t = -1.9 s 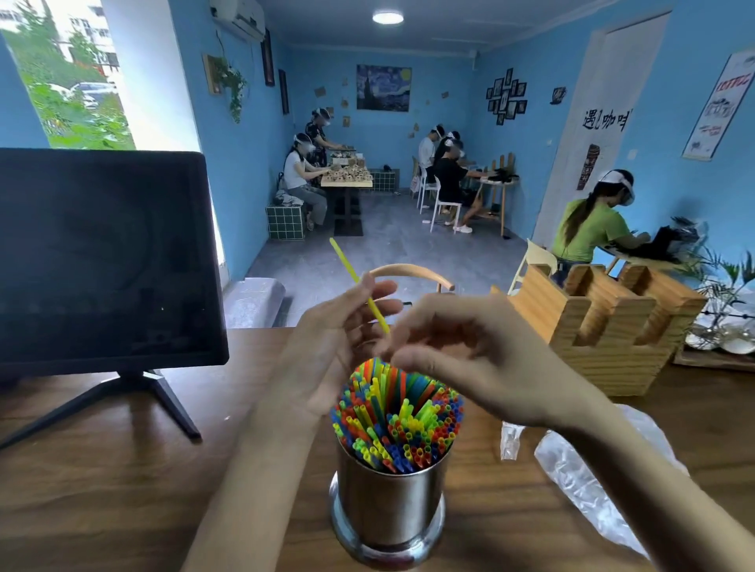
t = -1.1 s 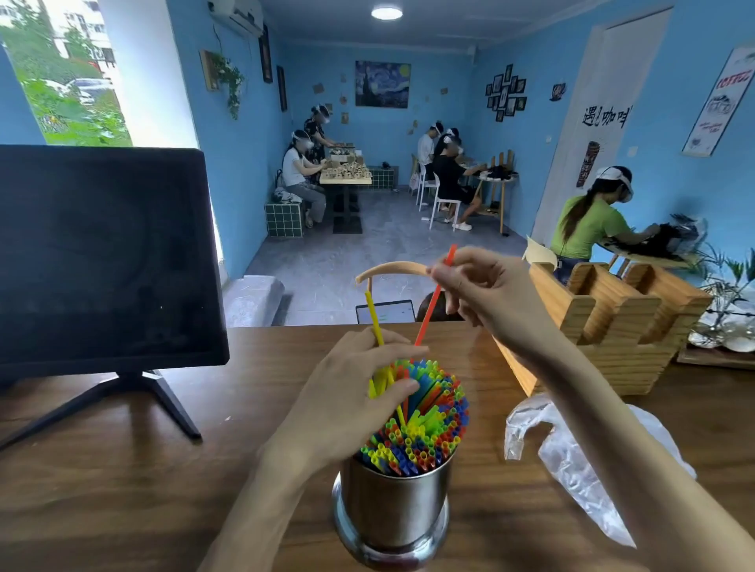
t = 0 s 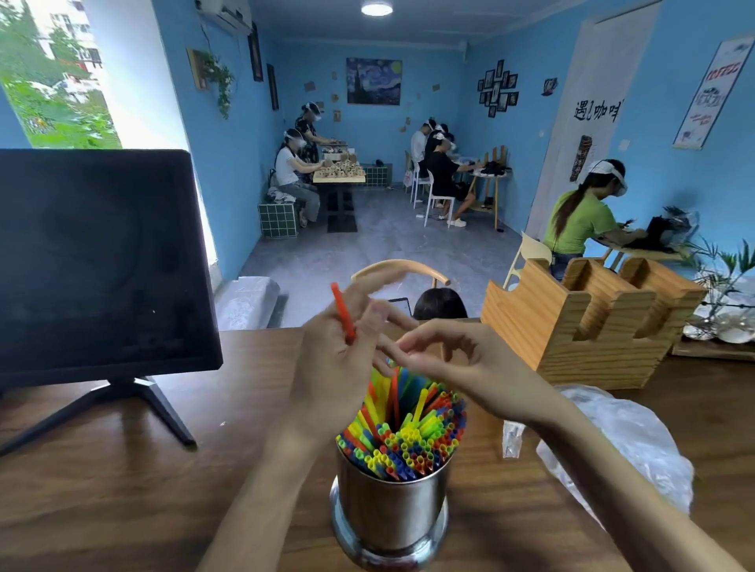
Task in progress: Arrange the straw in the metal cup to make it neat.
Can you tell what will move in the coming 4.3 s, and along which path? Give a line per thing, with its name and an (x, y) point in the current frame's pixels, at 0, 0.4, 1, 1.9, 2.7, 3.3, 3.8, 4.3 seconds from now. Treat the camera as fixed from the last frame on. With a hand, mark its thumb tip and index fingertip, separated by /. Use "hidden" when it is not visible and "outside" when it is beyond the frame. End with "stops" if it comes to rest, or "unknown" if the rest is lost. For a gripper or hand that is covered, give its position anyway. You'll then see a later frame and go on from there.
red straw: (350, 333) (374, 352) hidden hidden hidden hidden hidden hidden
green straw: hidden hidden (419, 351) (397, 307) hidden hidden hidden hidden
bunch of colorful straws: (403, 422) (403, 422) (403, 422) (403, 422) (399, 429) (390, 423) (388, 394) (395, 394)
left hand: (385, 301)/(408, 271) (423, 334)/(394, 263) (414, 363)/(419, 363) (405, 333)/(411, 312) (381, 356)/(379, 344) (362, 356)/(365, 332) (365, 346)/(367, 315) (365, 338)/(377, 334)
right hand: (408, 362)/(400, 352) (418, 353)/(423, 378) (426, 305)/(433, 328) (413, 289)/(417, 267) (391, 354)/(373, 342) (382, 376)/(364, 337) (391, 338)/(383, 321) (406, 346)/(407, 342)

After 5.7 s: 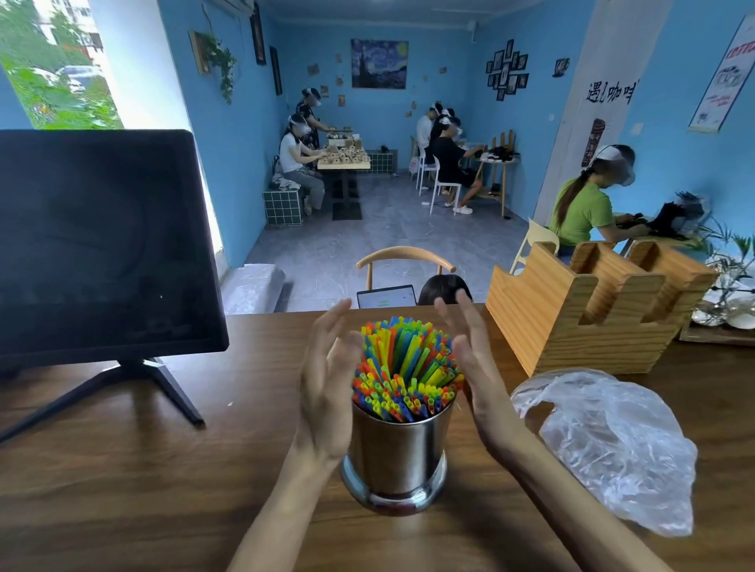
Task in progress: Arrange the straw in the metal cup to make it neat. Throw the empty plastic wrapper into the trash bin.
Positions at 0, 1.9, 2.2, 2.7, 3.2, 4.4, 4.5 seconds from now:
bunch of colorful straws: (403, 368) (387, 312) stops
metal cup: (398, 449) (389, 375) stops
clear plastic wrapper: (613, 442) (613, 442) (613, 442) (613, 442) (609, 454) (601, 451) (607, 450)
left hand: (366, 336)/(357, 298) (337, 328)/(300, 311) (374, 388)/(313, 365) (415, 465)/(368, 434) (586, 404)/(586, 359) (600, 435)/(609, 450) (602, 428)/(609, 443)
right hand: (448, 345)/(447, 294) (432, 328)/(430, 317) (403, 393)/(435, 366) (429, 464)/(436, 424) (614, 392)/(607, 369) (618, 449)/(597, 433) (613, 461)/(608, 429)

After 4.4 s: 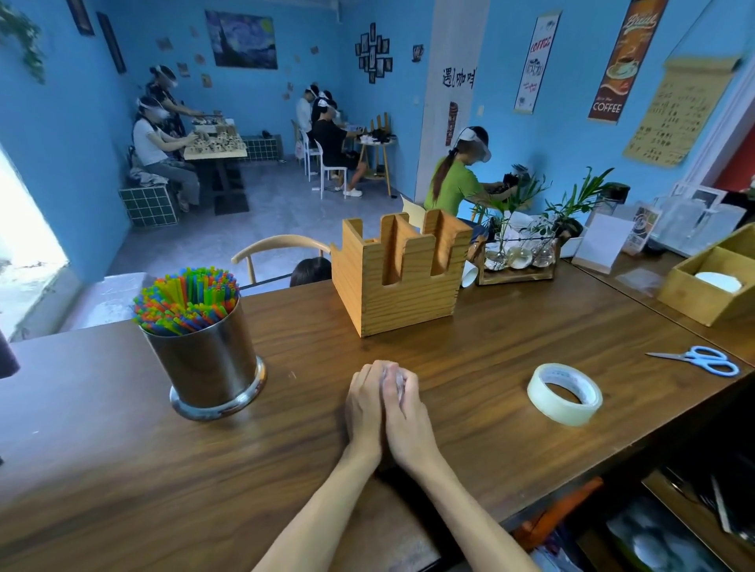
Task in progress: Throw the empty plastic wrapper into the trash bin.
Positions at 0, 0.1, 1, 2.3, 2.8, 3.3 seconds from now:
clear plastic wrapper: (389, 382) (390, 380) (409, 401) outside outside outside
left hand: (388, 370)/(397, 380) (383, 364)/(394, 374) (388, 386)/(399, 377) outside outside outside
right hand: (391, 377)/(387, 369) (385, 387)/(391, 364) (399, 384)/(392, 391) outside outside outside

